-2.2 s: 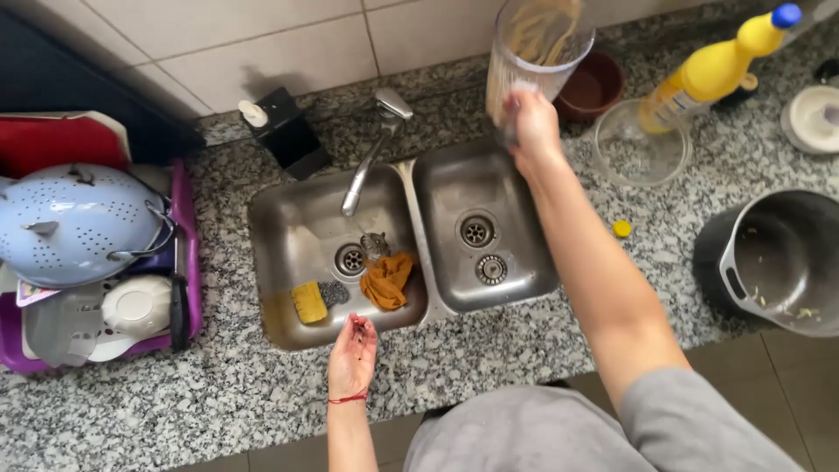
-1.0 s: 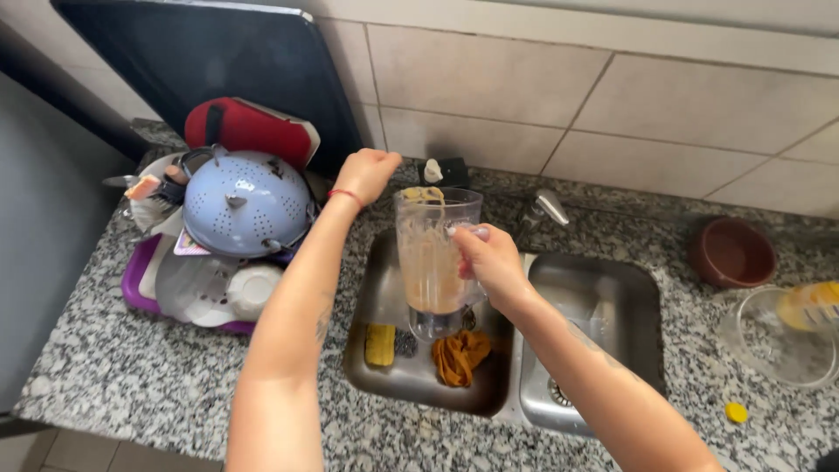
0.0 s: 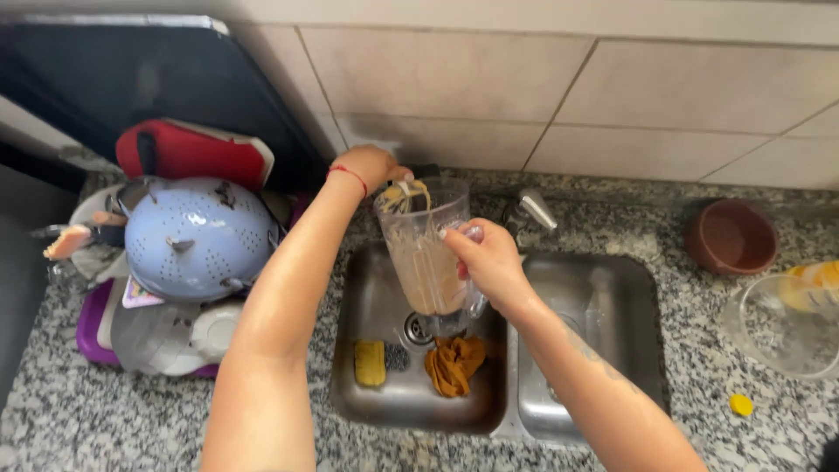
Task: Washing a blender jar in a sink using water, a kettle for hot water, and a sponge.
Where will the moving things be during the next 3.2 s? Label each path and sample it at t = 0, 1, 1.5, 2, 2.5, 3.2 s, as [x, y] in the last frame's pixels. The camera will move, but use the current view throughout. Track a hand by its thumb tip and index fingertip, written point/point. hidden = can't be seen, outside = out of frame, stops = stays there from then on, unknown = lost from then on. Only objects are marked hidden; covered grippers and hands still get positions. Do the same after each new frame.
clear plastic blender jar: [430, 256] [511, 461] [633, 332] [692, 343] outside hidden
left hand: [412, 177]/[390, 180] [279, 303]/[267, 349] unknown
right hand: [446, 236]/[452, 249] [485, 432]/[489, 427] [600, 353]/[604, 348] [629, 365]/[641, 348] outside outside

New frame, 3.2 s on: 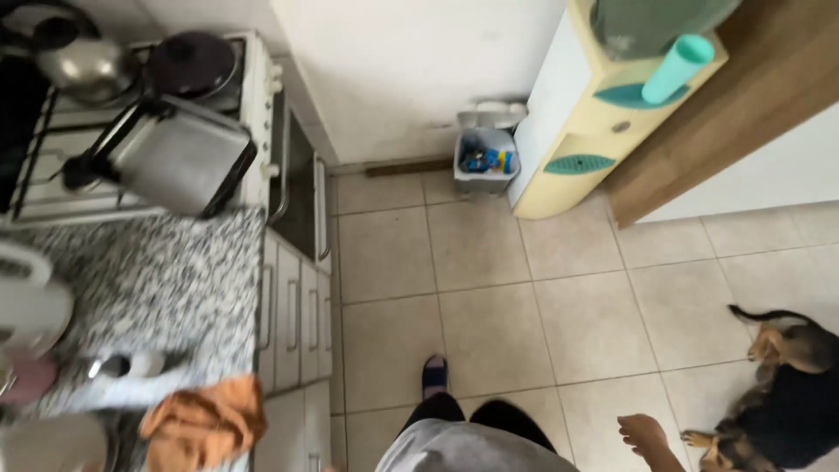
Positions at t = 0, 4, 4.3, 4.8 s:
white electric kettle: [26, 304] outside outside outside
left hand: [342, 415]/[346, 423] outside outside outside
right hand: [611, 414]/[618, 422] outside outside outside

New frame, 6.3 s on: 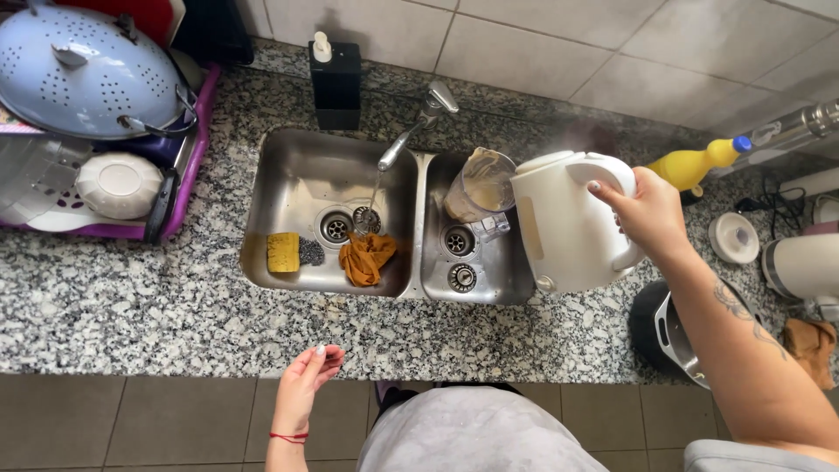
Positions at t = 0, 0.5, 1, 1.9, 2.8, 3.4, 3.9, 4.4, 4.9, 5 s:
white electric kettle: [573, 223] [619, 238] outside outside outside outside outside outside outside outside
left hand: [323, 351]/[339, 348] [365, 322]/[376, 327] [458, 306]/[464, 314] [497, 339]/[502, 342] [511, 333]/[514, 337] [510, 324]/[513, 330] [584, 275]/[584, 277] [796, 324]/[784, 323] outside/[830, 332] [838, 345]/[827, 343]
right hand: [592, 185]/[619, 198] [693, 262]/[694, 269] outside outside outside [829, 343]/outside outside outside outside outside

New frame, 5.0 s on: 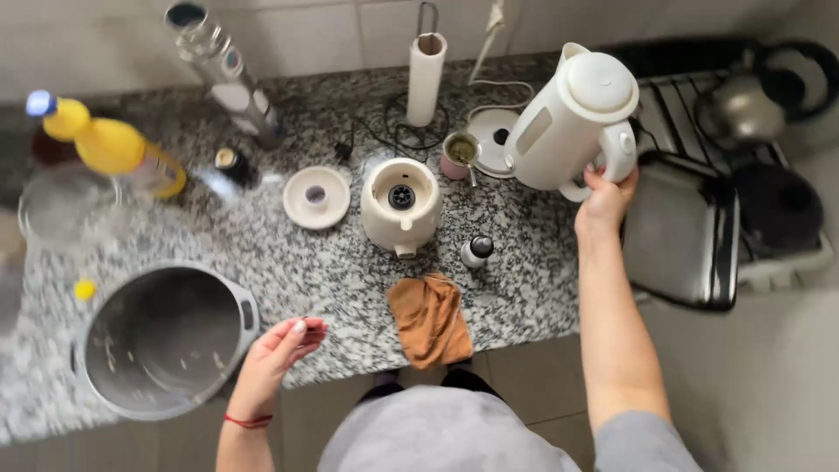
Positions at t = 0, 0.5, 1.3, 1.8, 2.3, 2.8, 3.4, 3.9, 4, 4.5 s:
clear plastic blender jar: [8, 269] [8, 269] [8, 269] [8, 269] outside outside outside outside outside outside
white electric kettle: [572, 122] [514, 109] hidden hidden hidden hidden hidden hidden hidden hidden
left hand: [299, 329]/[317, 324] [306, 427]/[323, 411] outside outside outside outside outside outside outside outside
right hand: [585, 173]/[618, 155] [544, 145]/[566, 123] [164, 345]/[151, 340] outside outside outside outside outside outside outside

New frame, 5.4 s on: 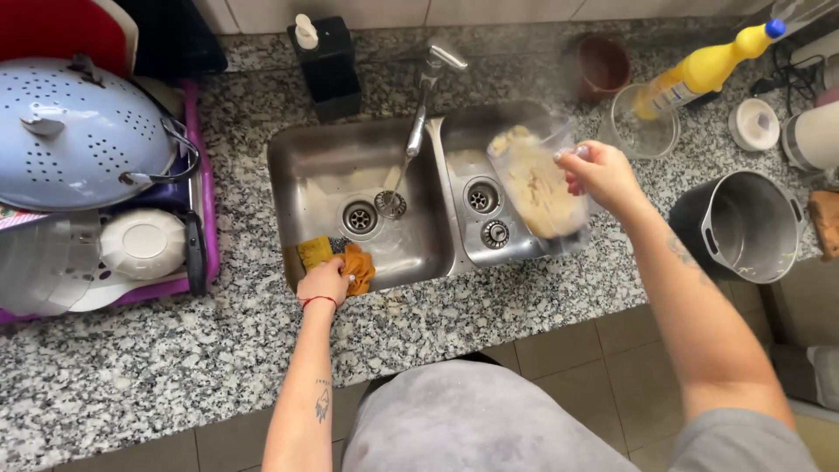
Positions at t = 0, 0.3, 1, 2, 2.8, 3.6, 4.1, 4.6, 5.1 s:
clear plastic blender jar: [540, 184] [560, 208] [557, 219] [416, 210] [406, 166] [413, 168] [399, 167] stops
yellow sponge: [315, 252] [315, 252] [315, 252] [315, 252] [315, 252] [315, 252] [324, 251] [333, 251] [336, 86]
round metal sink strainer: [391, 203] [391, 203] [391, 203] [391, 203] [370, 217] [365, 216] stops
left hand: [350, 278]/[345, 268] [351, 279]/[346, 269] [347, 279]/[345, 268] [346, 266]/[343, 262] [367, 217]/[371, 202] [352, 212]/[354, 210] [334, 215]/[331, 222] [335, 262]/[324, 243] [297, 92]/[294, 44]
right hand: [558, 160]/[567, 166] [557, 167]/[570, 177] [517, 189]/[543, 190] [455, 179]/[458, 190] [427, 216]/[427, 194] [431, 215]/[431, 200] [406, 220]/[412, 212] [441, 201]/[449, 198] [349, 77]/[354, 76]

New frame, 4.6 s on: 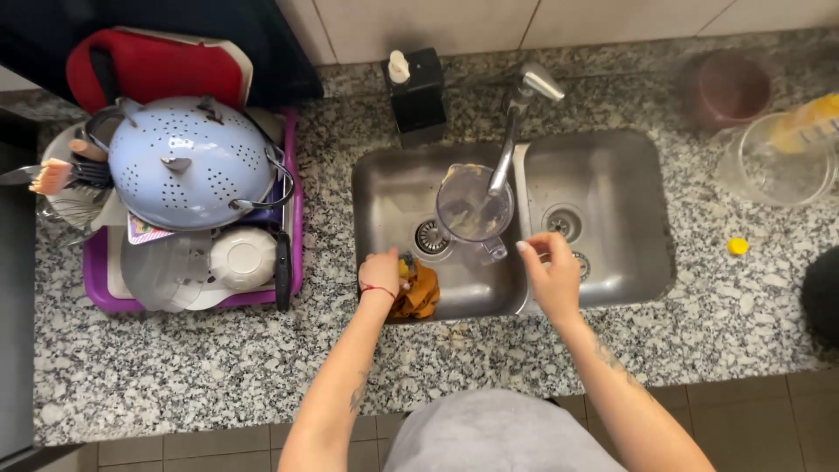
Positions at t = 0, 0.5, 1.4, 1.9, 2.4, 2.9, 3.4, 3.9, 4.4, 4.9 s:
clear plastic blender jar: [473, 207] [473, 207] [473, 207] [480, 211] [474, 205] [465, 201] [466, 210] [458, 199] [464, 204] [473, 214]
yellow sponge: [401, 269] [418, 120] [443, 217] [477, 183] [473, 162] [433, 205] [451, 221] [411, 203] [447, 191] [446, 219]
left hand: [402, 279]/[393, 260] [381, 126]/[383, 81] [407, 170]/[410, 142] [463, 230]/[448, 196] [474, 230]/[446, 194] [455, 233]/[423, 201] [452, 234]/[426, 195] [445, 224]/[419, 201] [459, 235]/[429, 205] [453, 235]/[434, 199]
right hand: [515, 242]/[525, 239] [432, 111]/[437, 107] [457, 202]/[458, 199] [481, 177]/[478, 184] [469, 178]/[475, 165] [437, 201]/[439, 194] [444, 218]/[443, 219] [421, 207]/[417, 194] [441, 200]/[443, 194] [454, 207]/[453, 211]

